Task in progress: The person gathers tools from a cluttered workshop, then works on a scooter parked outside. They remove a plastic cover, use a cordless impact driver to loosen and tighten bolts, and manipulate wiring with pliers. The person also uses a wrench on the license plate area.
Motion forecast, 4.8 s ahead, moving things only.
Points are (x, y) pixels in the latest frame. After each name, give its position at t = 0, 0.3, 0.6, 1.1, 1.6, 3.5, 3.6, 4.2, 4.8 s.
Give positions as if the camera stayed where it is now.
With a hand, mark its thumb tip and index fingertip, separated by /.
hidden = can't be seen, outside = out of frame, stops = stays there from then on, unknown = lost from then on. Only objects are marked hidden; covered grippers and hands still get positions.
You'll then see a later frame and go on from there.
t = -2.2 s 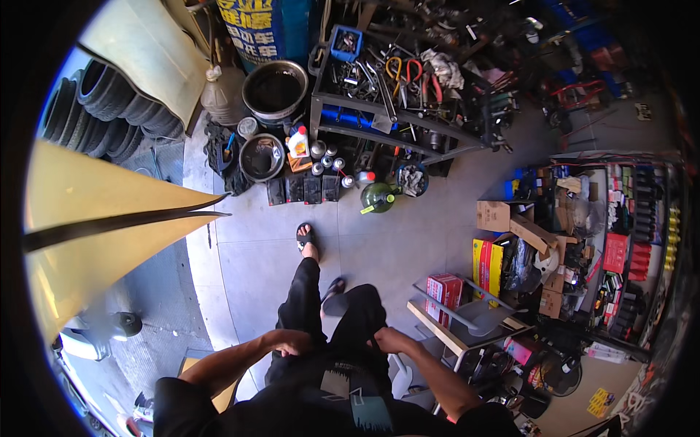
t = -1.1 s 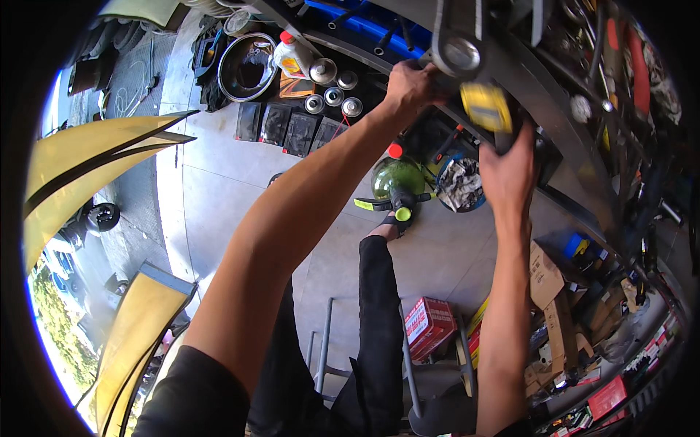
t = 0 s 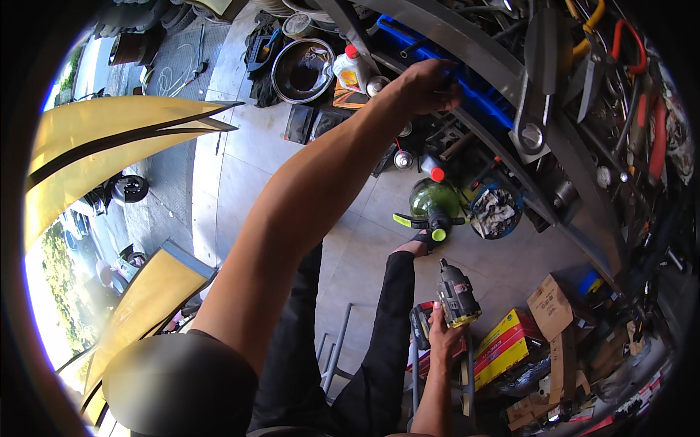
yellow and black cordless impact driver: (453, 297) (433, 296) (424, 297) (407, 279) (347, 269) (256, 341) (242, 328) (341, 278) (327, 280)
long black socket extension: (450, 83) (450, 86) (451, 90) (383, 269) (335, 252) (243, 327) (227, 312) (341, 243) hidden
large silver adjustable wrench: (538, 82) (538, 82) (538, 82) (538, 82) (538, 82) (350, 262) (316, 277) (360, 255) (334, 265)
left hand: (454, 64)/(462, 78) (465, 66)/(476, 82) (453, 116)/(461, 125) (383, 307)/(380, 302) (351, 284)/(336, 282) (264, 351)/(256, 350) (251, 343)/(242, 338) (351, 272)/(351, 286) (338, 286)/(339, 296)
right hand: (439, 305)/(447, 306) (414, 304)/(431, 300) (406, 303)/(421, 296) (386, 298)/(397, 297) (354, 291)/(362, 282) (331, 226)/(347, 268) (306, 241)/(313, 270) (370, 233)/(367, 242) (469, 1)/outside

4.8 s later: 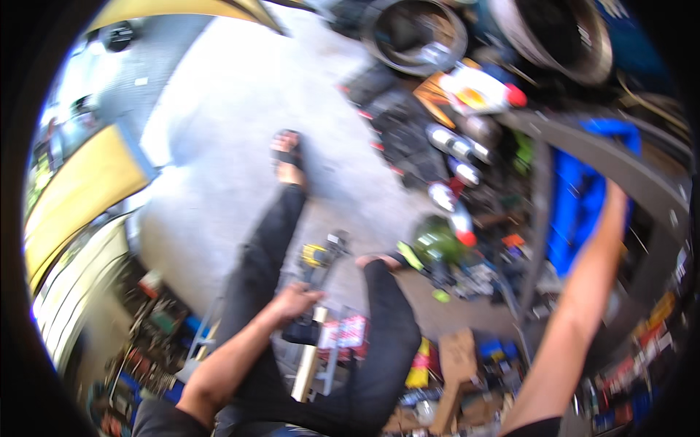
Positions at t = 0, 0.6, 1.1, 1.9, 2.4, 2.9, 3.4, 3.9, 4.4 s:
yellow and black cordless impact driver: (310, 279) (298, 258) (313, 259) (324, 258) stops
long black socket extension: hidden hidden (323, 242) (333, 243) stops
large silver adjustable wrench: (324, 268) (313, 248) (331, 250) (341, 250) stops
left hand: (322, 294)/(314, 299) (313, 278)/(307, 285) (325, 271)/(316, 279) (335, 271)/(327, 278) stops
right hand: (610, 147)/(623, 145) (621, 163)/(619, 149) (622, 147)/(623, 150) (616, 140)/(616, 152) (629, 161)/(624, 153) (621, 192)/(611, 180) (588, 156)/(595, 148) (599, 141)/(602, 143) (606, 136)/(610, 138)

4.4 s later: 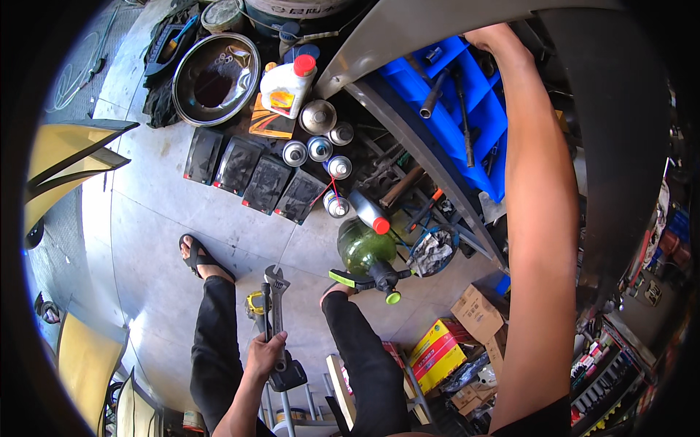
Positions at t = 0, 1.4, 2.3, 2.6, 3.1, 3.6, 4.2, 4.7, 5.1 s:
yellow and black cordless impact driver: (266, 326) (215, 387) hidden (80, 366) hidden hidden hidden hidden hidden
long black socket extension: (267, 311) (194, 367) hidden hidden hidden hidden hidden hidden hidden
large silver adjustable wrench: (277, 311) (211, 359) hidden hidden hidden hidden hidden hidden hidden
left hand: (284, 333)/(283, 343) (220, 384)/(230, 388) unknown

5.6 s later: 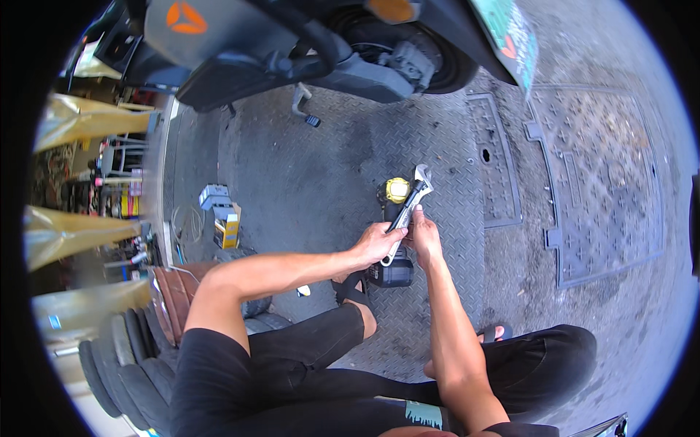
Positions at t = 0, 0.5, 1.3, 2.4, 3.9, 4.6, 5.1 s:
yellow and black cordless impact driver: (394, 219) (381, 230) (444, 220) hidden hidden hidden hidden
long black socket extension: (406, 205) (393, 212) (368, 198) hidden hidden hidden hidden
large silver adjustable wrench: (407, 213) (448, 197) (438, 177) hidden hidden hidden hidden
left hand: (405, 229)/(400, 241) (391, 227)/(383, 243) (365, 216)/(361, 225) (169, 316)/(180, 320) (112, 177)/(117, 179) (103, 185)/(106, 186) (106, 211)/(109, 212)
right hand: (416, 210)/(408, 222) (460, 218)/(465, 223) (449, 234)/(449, 230) (142, 176)/(153, 181) (142, 128)/(143, 127) (119, 159)/(119, 158) (109, 198)/(110, 194)

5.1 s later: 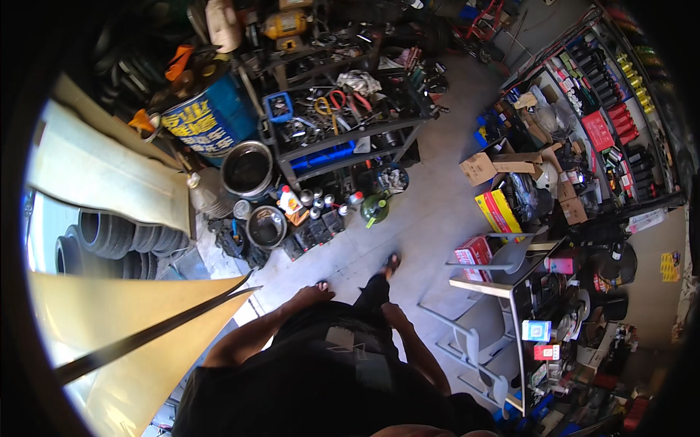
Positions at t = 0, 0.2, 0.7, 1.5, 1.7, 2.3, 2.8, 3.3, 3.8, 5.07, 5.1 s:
dark-handled screwdriver: hidden hidden (425, 102) (456, 110) (444, 112) (429, 97) hidden hidden hidden hidden hidden
dark-handled screwdriver: hidden hidden hidden hidden hidden hidden (417, 84) (466, 85) (439, 98) (449, 108) (450, 107)
left hand: (327, 299)/(327, 293) (338, 284)/(337, 283) (403, 241)/(397, 263) (415, 226)/(410, 240) (415, 229)/(413, 245) (417, 232)/(417, 247) (421, 244)/(420, 258) (418, 240)/(418, 255) (427, 228)/(426, 245) (462, 180)/(461, 194) (462, 179)/(461, 193)
right hand: (376, 310)/(383, 314) (398, 264)/(406, 269) (425, 107)/(432, 114) (469, 112)/(466, 118) (454, 112)/(454, 121) (430, 95)/(437, 103) (417, 87)/(421, 81) (479, 79)/(479, 80) (444, 97)/(445, 91) (458, 109)/(459, 112) (459, 110)/(460, 112)

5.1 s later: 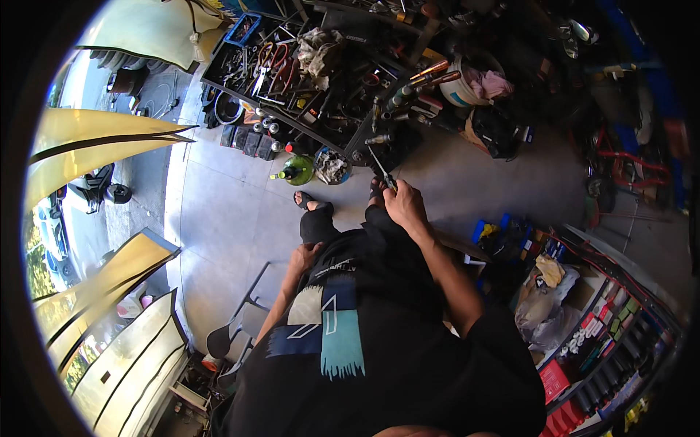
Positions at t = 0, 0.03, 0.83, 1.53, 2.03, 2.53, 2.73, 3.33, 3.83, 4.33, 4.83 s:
dark-handled screwdriver: (384, 173) (384, 173) (411, 116) hidden hidden hidden hidden hidden hidden hidden hidden
long black-handled screwdriver: hidden hidden hidden (451, 139) (447, 130) (437, 120) (438, 122) (429, 141) (427, 121) (422, 120) (399, 116)
thin dark screwdriver: hidden hidden hidden hidden hidden hidden hidden (367, 100) (348, 110) (343, 110) (351, 124)
left hand: (320, 243)/(314, 249) (321, 242)/(315, 248) (325, 245)/(320, 252) (329, 240)/(322, 247) (326, 241)/(321, 250) (326, 241)/(319, 247) (327, 209)/(319, 210) (373, 104)/(368, 99) (335, 115)/(332, 106) (328, 120)/(323, 107) (336, 128)/(332, 114)
right hand: (387, 186)/(394, 190) (387, 188)/(395, 191) (421, 114)/(425, 113) (487, 152)/(483, 161) (469, 137)/(465, 141) (450, 117)/(452, 120) (452, 125)/(452, 127) (432, 150)/(436, 148) (430, 128)/(434, 127) (424, 121)/(431, 120) (393, 116)/(399, 115)

